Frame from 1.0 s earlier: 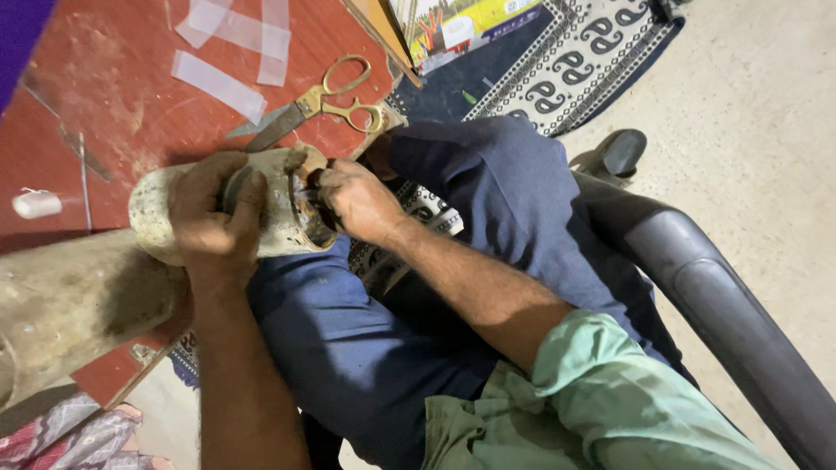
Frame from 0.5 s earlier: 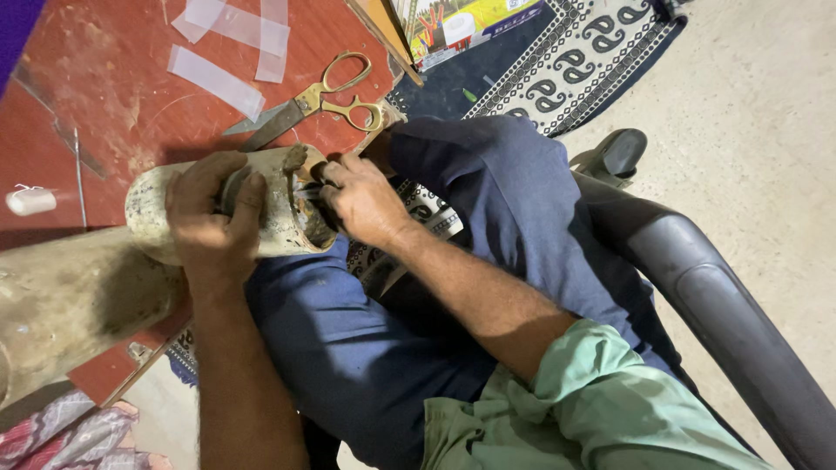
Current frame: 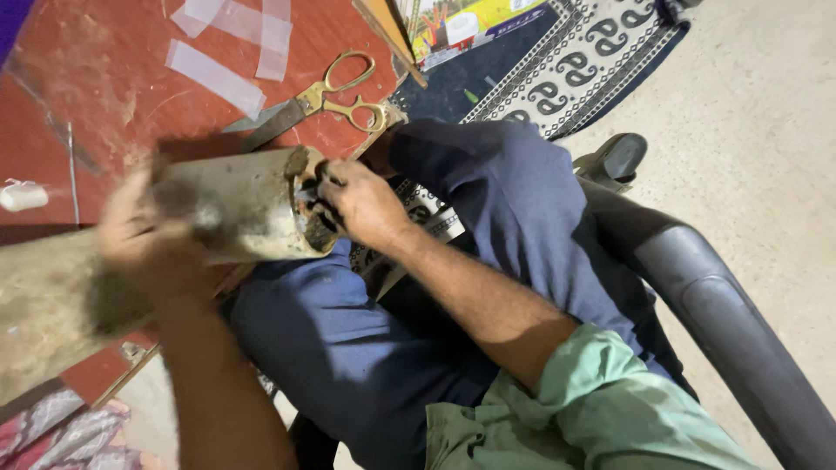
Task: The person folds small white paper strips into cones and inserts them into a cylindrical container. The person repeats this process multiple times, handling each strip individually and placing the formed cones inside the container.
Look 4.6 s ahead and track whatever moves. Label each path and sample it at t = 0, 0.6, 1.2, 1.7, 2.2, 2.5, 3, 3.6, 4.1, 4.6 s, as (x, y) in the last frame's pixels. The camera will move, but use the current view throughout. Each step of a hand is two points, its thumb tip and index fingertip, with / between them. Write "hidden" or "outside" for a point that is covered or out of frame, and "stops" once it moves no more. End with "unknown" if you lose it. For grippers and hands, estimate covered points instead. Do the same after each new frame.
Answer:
short worn cream cylindrical container: (232, 209) (226, 210) (226, 207) (228, 208) (234, 206) (241, 205) (251, 205) (248, 208) (231, 200) (231, 200)
translucent white strip: (216, 78) (216, 78) (216, 78) (216, 78) (216, 78) (216, 78) (214, 67) (213, 79) (166, 174) (352, 279)
left hand: (164, 191)/(156, 171) (184, 198)/(190, 203) (193, 179)/(200, 185) (191, 172)/(200, 179) (137, 133)/(150, 141) (231, 92)/(191, 61) (270, 89)/(247, 82) (225, 79)/(211, 73) (226, 221)/(218, 238) (299, 332)/(280, 310)
right hand: (326, 210)/(319, 193) (326, 214)/(323, 198) (331, 214)/(318, 201) (326, 216)/(321, 201) (330, 211)/(322, 188) (325, 209)/(319, 183) (322, 208)/(311, 178) (320, 211)/(327, 185) (327, 162)/(328, 162) (322, 270)/(323, 223)

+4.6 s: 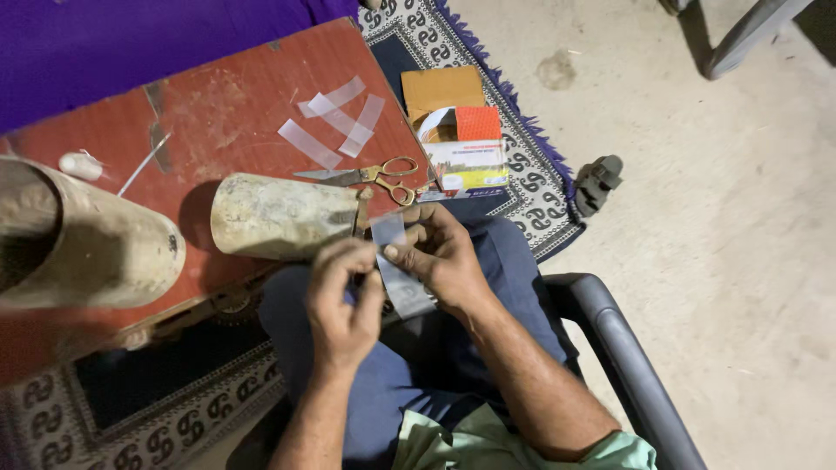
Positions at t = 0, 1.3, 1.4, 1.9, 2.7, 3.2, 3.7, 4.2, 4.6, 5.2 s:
translucent white strip: (401, 266) (398, 338) (398, 338) (383, 336) (349, 343) (372, 302) (352, 266) (397, 259) (396, 326) (390, 334)
left hand: (373, 276)/(371, 253) (374, 289)/(367, 276) (372, 288)/(366, 279) (368, 281)/(362, 277) (365, 281)/(369, 277) (374, 295)/(373, 289) (350, 270)/(346, 270) (375, 282)/(371, 255) (363, 277)/(365, 264) (375, 295)/(366, 270)
right hand: (389, 250)/(398, 223) (389, 281)/(385, 273) (388, 282)/(385, 277) (380, 286)/(381, 275) (377, 292)/(375, 284) (389, 296)/(380, 283) (392, 273)/(396, 257) (408, 250)/(418, 226) (386, 272)/(378, 253) (391, 281)/(386, 270)

